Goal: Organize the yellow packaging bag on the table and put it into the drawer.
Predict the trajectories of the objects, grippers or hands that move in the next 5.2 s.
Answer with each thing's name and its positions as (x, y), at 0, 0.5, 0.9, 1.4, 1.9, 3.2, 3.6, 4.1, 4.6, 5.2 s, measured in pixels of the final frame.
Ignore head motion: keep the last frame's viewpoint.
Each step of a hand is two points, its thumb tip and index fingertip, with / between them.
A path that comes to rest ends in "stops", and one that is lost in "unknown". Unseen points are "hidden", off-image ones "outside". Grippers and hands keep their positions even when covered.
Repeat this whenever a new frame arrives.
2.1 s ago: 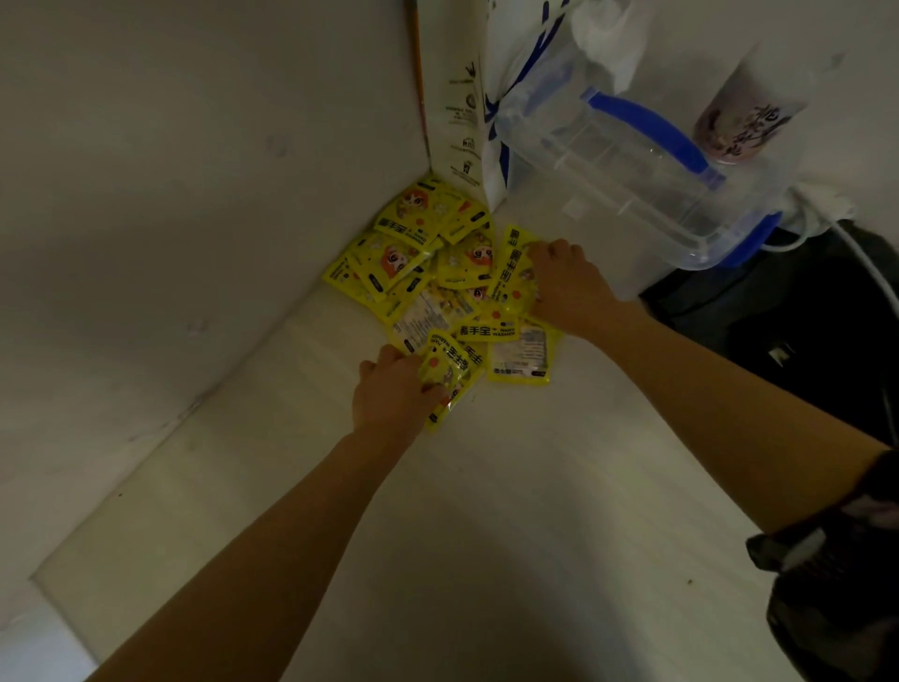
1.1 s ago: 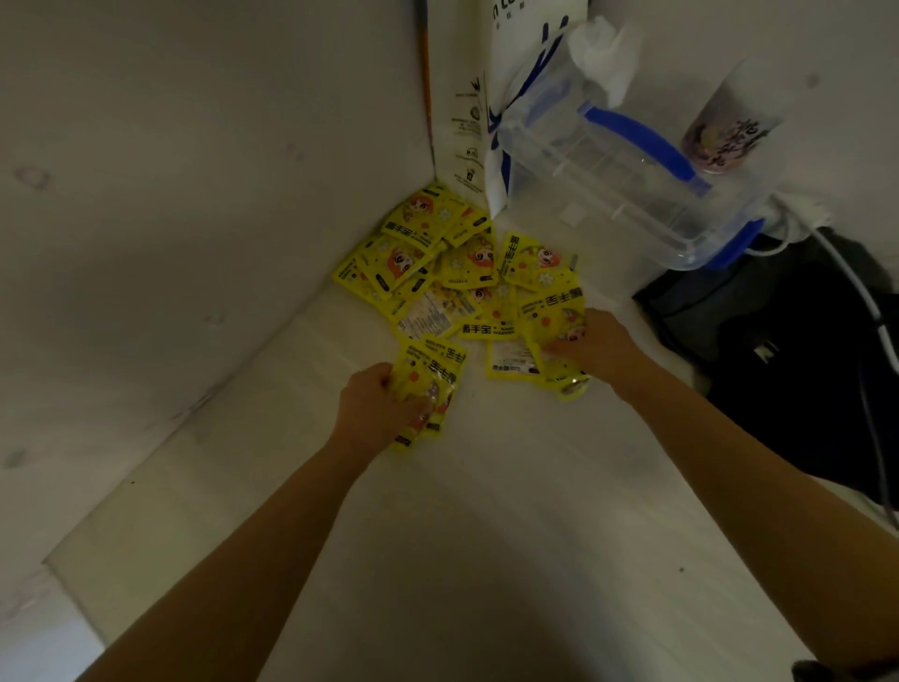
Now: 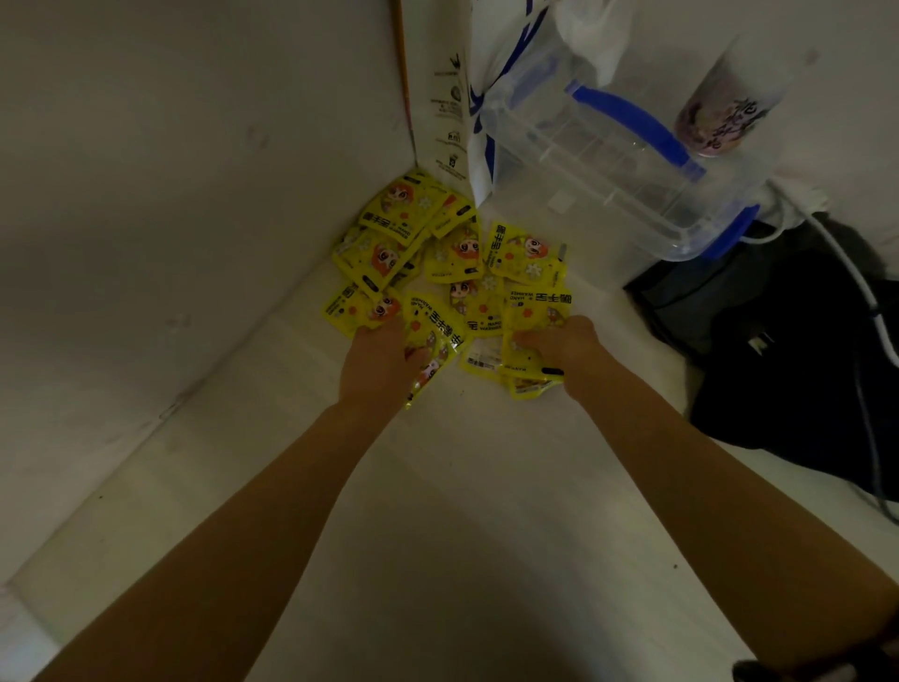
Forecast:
bunch of yellow packets: (426, 342) (366, 332) (364, 328) (363, 402) (349, 471) outside outside outside outside outside
bunch of yellow packets: (534, 339) (550, 351) (546, 350) (551, 398) (551, 451) outside outside outside outside outside
yellow packets, white label on top: hidden (424, 351) (422, 353) (434, 375) (421, 381) stops
yellow packets, white label on top: (485, 357) (485, 357) (502, 357) (501, 412) (497, 466) (518, 448) stops
left hand: (423, 348)/(400, 324) (381, 317)/(351, 325) (377, 319)/(355, 315) (368, 401)/(354, 393) (350, 476)/(340, 465) outside outside outside outside outside
right hand: (510, 340)/(525, 327) (520, 356)/(540, 344) (513, 354)/(535, 342) (519, 402)/(543, 388) (524, 452)/(554, 435) outside outside outside outside outside

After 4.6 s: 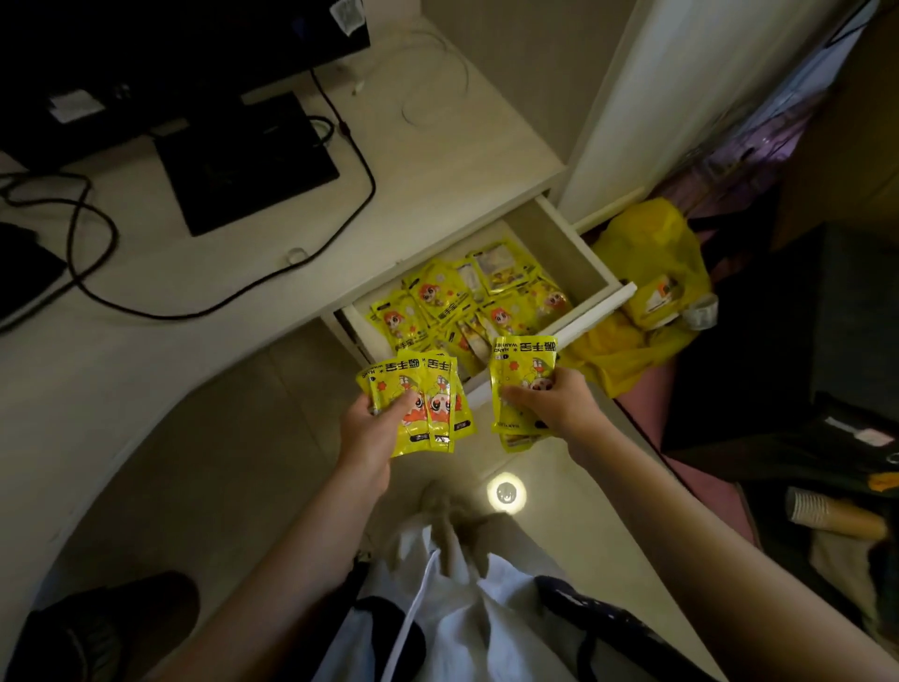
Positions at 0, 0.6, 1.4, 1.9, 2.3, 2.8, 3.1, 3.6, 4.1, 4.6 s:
bunch of yellow packets: (417, 402) (454, 338) (434, 358) (436, 354) (438, 357) (438, 357) (438, 357) (438, 357) hidden hidden
bunch of yellow packets: (523, 388) (531, 278) (473, 329) (474, 335) (474, 335) (474, 335) (474, 335) (474, 335) hidden hidden
left hand: (416, 394)/(406, 385) (467, 307)/(436, 335) (434, 339)/(427, 348) (433, 350)/(424, 351) (428, 372)/(417, 368) (369, 580)/(355, 570) outside outside outside outside
right hand: (501, 390)/(514, 376) (517, 290)/(527, 281) (475, 334)/(478, 323) (529, 308)/(527, 307) (493, 314)/(492, 312) (407, 468)/(402, 463) (353, 620)/(358, 620) outside outside outside

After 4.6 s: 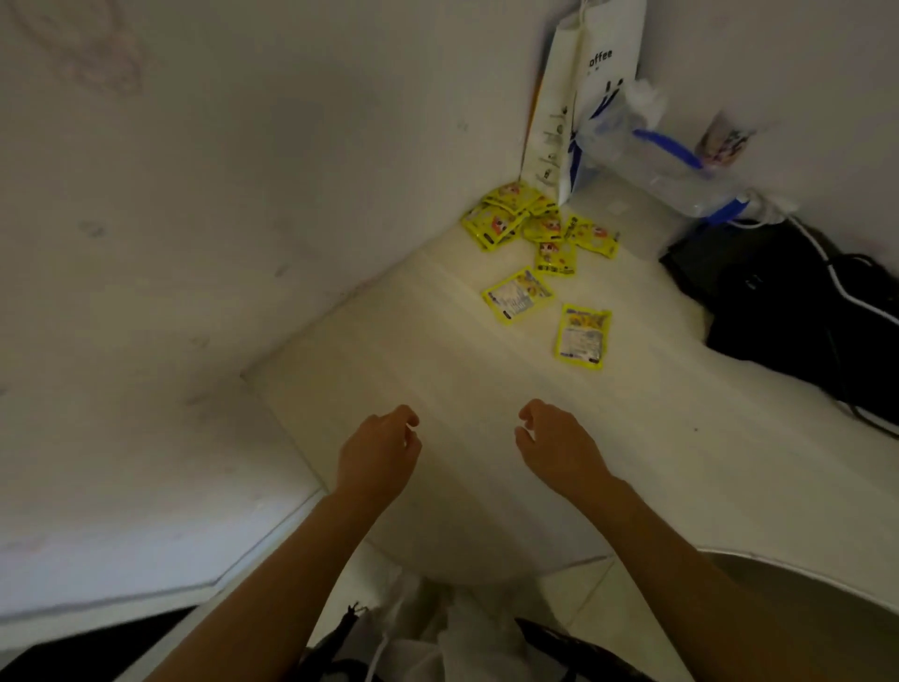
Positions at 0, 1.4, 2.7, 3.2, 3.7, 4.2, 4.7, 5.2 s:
yellow packets, white label on top: (517, 295) (526, 296) (529, 179) (518, 211) (512, 230) (506, 234) (484, 242) (492, 248)
yellow packets, white label on top: (583, 336) (578, 332) (582, 220) (579, 242) (580, 264) (593, 258) (590, 261) (565, 272)
left hand: (412, 424)/(414, 414) (520, 296)/(508, 270) (522, 181)/(513, 172) (514, 209)/(512, 201) (513, 226)/(506, 221) (509, 231)/(502, 225) (483, 244)/(471, 227) (495, 249)/(483, 249)
right hand: (519, 421)/(523, 411) (577, 334)/(609, 311) (598, 225)/(595, 224) (590, 239)/(594, 242) (588, 262)/(595, 262) (608, 254)/(612, 253) (595, 262)/(591, 252) (568, 273)/(564, 267)

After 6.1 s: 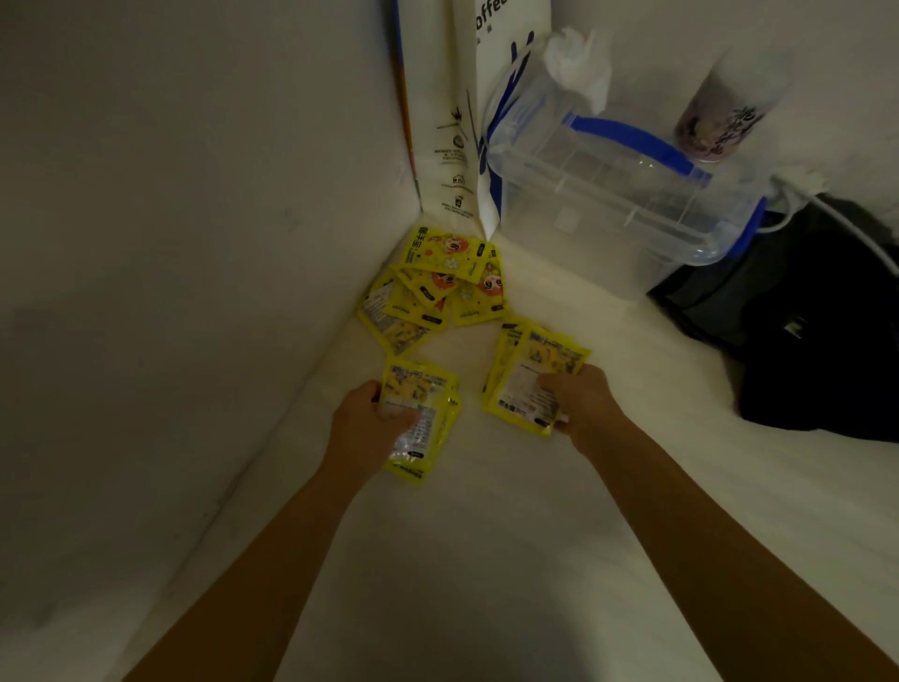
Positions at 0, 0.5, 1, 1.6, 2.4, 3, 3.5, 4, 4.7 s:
yellow packets, white label on top: (417, 416) (391, 514) outside outside outside outside outside outside outside
yellow packets, white label on top: (534, 375) (571, 496) outside outside outside outside outside outside outside
left hand: (417, 411)/(407, 402) (395, 505)/(388, 491) outside/(409, 668) outside outside outside outside outside outside
right hand: (539, 379)/(542, 371) (576, 498)/(570, 475) outside outside outside outside outside outside outside

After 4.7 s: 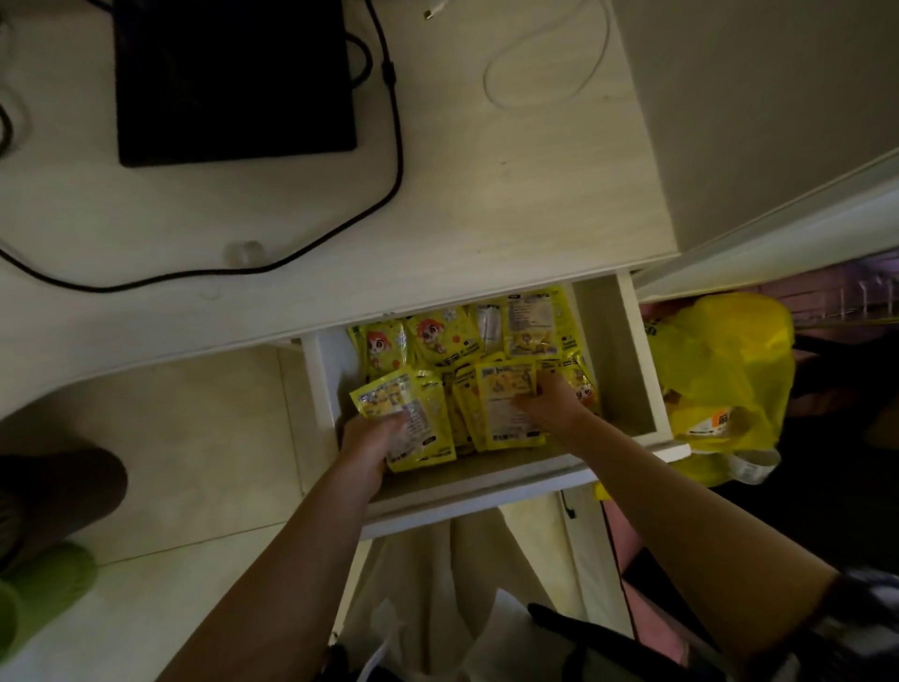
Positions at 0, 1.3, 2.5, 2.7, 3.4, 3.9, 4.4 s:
yellow packets, white label on top: (407, 418) (367, 496) hidden hidden hidden hidden hidden
yellow packets, white label on top: (504, 404) (485, 437) hidden hidden hidden hidden hidden
left hand: (413, 414)/(403, 411) (316, 572)/(300, 545) outside outside outside outside outside
right hand: (523, 405)/(510, 390) (449, 478)/(437, 449) outside outside outside outside outside

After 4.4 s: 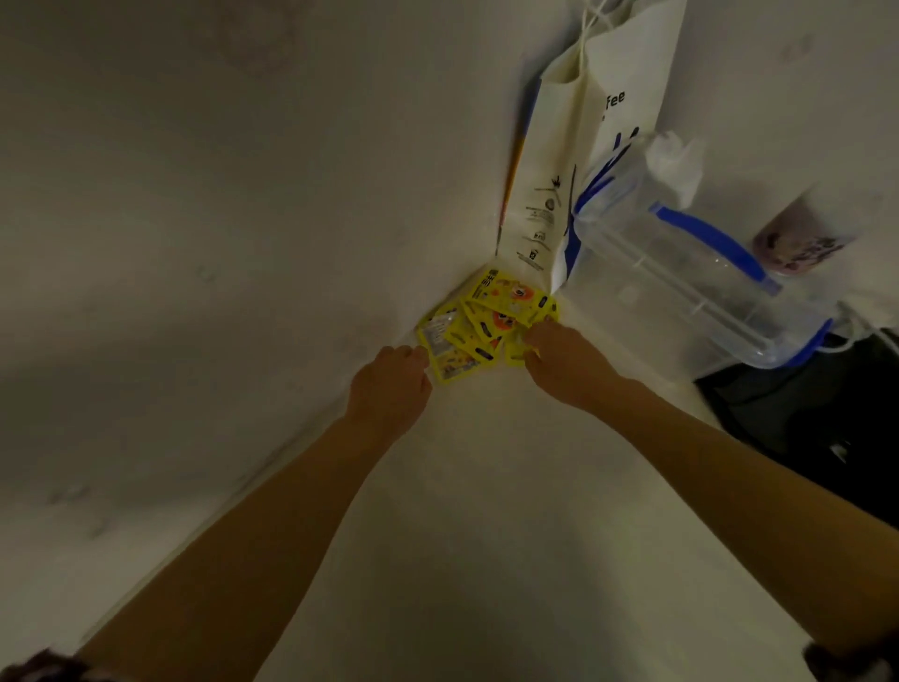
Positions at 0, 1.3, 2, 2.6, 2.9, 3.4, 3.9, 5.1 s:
small bunch of yellow packets: (457, 340) (468, 391) (445, 410) (444, 406) (450, 404) (442, 393) (445, 408) outside
small bunch of yellow packets: (515, 302) (528, 374) (513, 388) (508, 384) (518, 362) (560, 406) (536, 412) outside
left hand: (421, 369)/(420, 361) (478, 406)/(461, 388) (458, 407)/(419, 415) (461, 409)/(412, 392) (462, 412)/(419, 382) (442, 402)/(427, 387) (447, 408)/(429, 401) outside
right hand: (533, 351)/(528, 340) (531, 364)/(541, 349) (511, 365)/(493, 347) (505, 374)/(486, 342) (509, 354)/(513, 336) (559, 393)/(561, 399) (536, 397)/(544, 396) outside

